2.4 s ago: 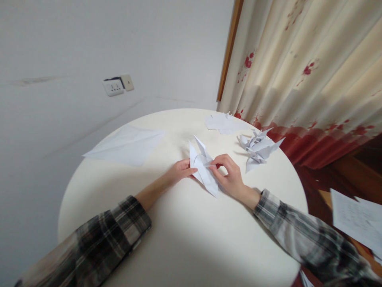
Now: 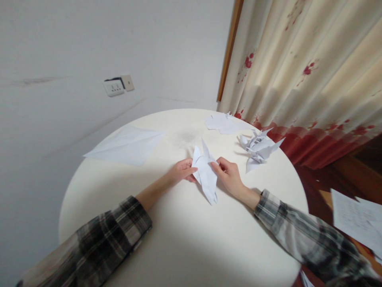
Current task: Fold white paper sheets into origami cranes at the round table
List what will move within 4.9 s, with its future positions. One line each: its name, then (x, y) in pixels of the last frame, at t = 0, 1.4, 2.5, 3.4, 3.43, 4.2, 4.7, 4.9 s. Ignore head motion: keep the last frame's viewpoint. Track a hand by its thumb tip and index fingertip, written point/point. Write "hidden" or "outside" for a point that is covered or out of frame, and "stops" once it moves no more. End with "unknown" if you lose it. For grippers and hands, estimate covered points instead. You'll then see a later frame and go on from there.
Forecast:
white origami paper: (205, 171) (205, 167) (206, 151) (202, 162) (203, 162) (208, 158) (204, 161) (199, 156)
left hand: (201, 171)/(197, 169) (203, 173)/(199, 170) (200, 160)/(200, 159) (199, 154)/(195, 161) (200, 155)/(196, 161) (196, 148)/(200, 151) (201, 157)/(200, 153) (197, 155)/(192, 151)
right hand: (212, 164)/(217, 172) (212, 163)/(216, 171) (213, 152)/(211, 159) (208, 158)/(208, 166) (207, 159)/(208, 167) (218, 152)/(216, 166) (217, 152)/(217, 161) (215, 153)/(220, 157)

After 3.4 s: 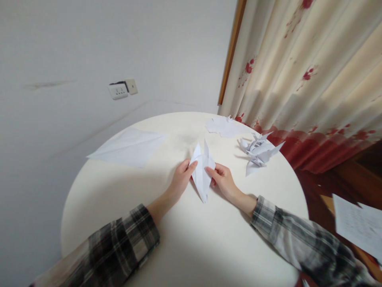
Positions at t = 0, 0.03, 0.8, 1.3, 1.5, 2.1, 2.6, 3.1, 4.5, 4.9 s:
white origami paper: (202, 171) (202, 170) (207, 168) (203, 170) (198, 165) (203, 168) (204, 167) (205, 166) (203, 160) (204, 159)
left hand: (199, 163)/(195, 169) (199, 164)/(196, 169) (196, 158)/(199, 160) (200, 167)/(200, 162) (197, 164)/(193, 160) (200, 169)/(199, 168) (202, 170)/(199, 162) (202, 169)/(199, 161) (195, 163)/(191, 155) (190, 165)/(192, 162)
right hand: (207, 168)/(207, 175) (207, 168)/(207, 175) (216, 162)/(215, 175) (216, 162)/(216, 170) (214, 163)/(219, 166) (204, 173)/(212, 177) (212, 168)/(211, 175) (212, 168)/(210, 173) (213, 165)/(216, 168) (206, 183)/(200, 181)

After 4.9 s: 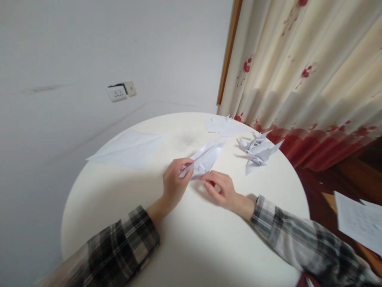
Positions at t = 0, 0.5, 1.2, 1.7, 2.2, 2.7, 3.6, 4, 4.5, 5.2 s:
white origami paper: (203, 160) (206, 158) (207, 160) (207, 161) (206, 161) (206, 161) (206, 161) (206, 162) (207, 162) (193, 153)
left hand: (190, 167)/(192, 163) (202, 175)/(204, 170) (195, 164)/(197, 161) (198, 167)/(199, 163) (200, 170)/(196, 163) (201, 170)/(197, 166) (196, 168)/(194, 168) (197, 169)/(195, 168) (197, 170)/(200, 166) (185, 158)/(180, 156)
right hand: (206, 184)/(200, 182) (207, 169)/(205, 175) (205, 172)/(203, 178) (205, 172)/(202, 177) (205, 171)/(202, 176) (205, 171)/(201, 174) (202, 174)/(202, 175) (204, 172)/(203, 179) (206, 170)/(205, 182) (214, 168)/(210, 170)

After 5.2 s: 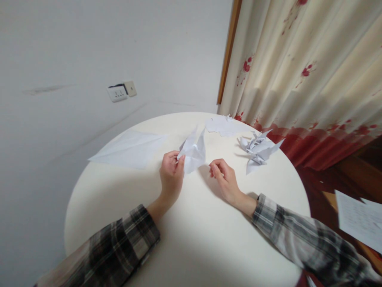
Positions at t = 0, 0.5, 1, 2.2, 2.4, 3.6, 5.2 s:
white origami paper: (193, 151) (192, 158) (197, 163) (210, 175) (209, 178) (204, 184) (196, 168)
left hand: (184, 157)/(180, 155) (183, 156)/(177, 153) (191, 160)/(188, 159) (193, 162)/(198, 163) (196, 163)/(200, 162) (196, 173)/(195, 173) (195, 167)/(194, 161)
right hand: (213, 166)/(210, 168) (212, 167)/(209, 169) (210, 168)/(205, 167) (211, 165)/(205, 167) (210, 168)/(206, 167) (210, 175)/(204, 165) (214, 168)/(213, 165)

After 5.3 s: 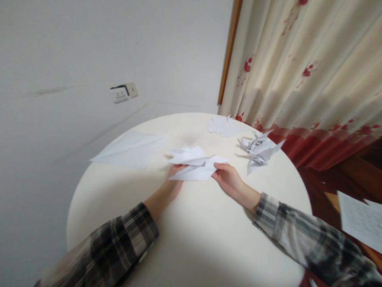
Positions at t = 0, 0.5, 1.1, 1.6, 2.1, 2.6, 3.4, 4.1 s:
white origami paper: (196, 164) (199, 160) (197, 154) (198, 153) (197, 158) (200, 160) (200, 161) (197, 163)
left hand: (194, 163)/(195, 159) (188, 159)/(187, 154) (177, 155)/(177, 158) (170, 156)/(172, 160) unknown
right hand: (215, 165)/(213, 161) (217, 162)/(216, 160) (224, 158)/(228, 165) (226, 159)/(230, 165) (224, 159)/(226, 163) (223, 158)/(225, 161) (225, 154)/(225, 157) (223, 156)/(229, 149)

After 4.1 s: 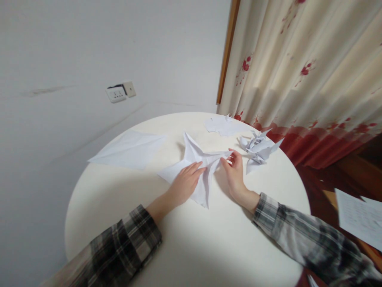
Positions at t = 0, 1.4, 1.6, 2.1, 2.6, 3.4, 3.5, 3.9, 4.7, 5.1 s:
white origami paper: (198, 166) (195, 166) (196, 168) (201, 175) (201, 176) (204, 192) stops
left hand: (199, 177)/(207, 170) (204, 181)/(204, 169) (201, 175)/(201, 168) (199, 176)/(204, 170) (202, 181)/(198, 165) (207, 188)/(207, 175) (207, 186)/(207, 175) (199, 179)/(203, 167) (201, 181)/(198, 166) (200, 183)/(196, 167)
right hand: (224, 159)/(229, 151) (209, 173)/(206, 167) (209, 173)/(206, 167) (207, 174)/(209, 171) (212, 176)/(210, 173) (206, 179)/(209, 183) (205, 179)/(208, 183) (200, 184)/(198, 173) (204, 181)/(204, 163) unknown

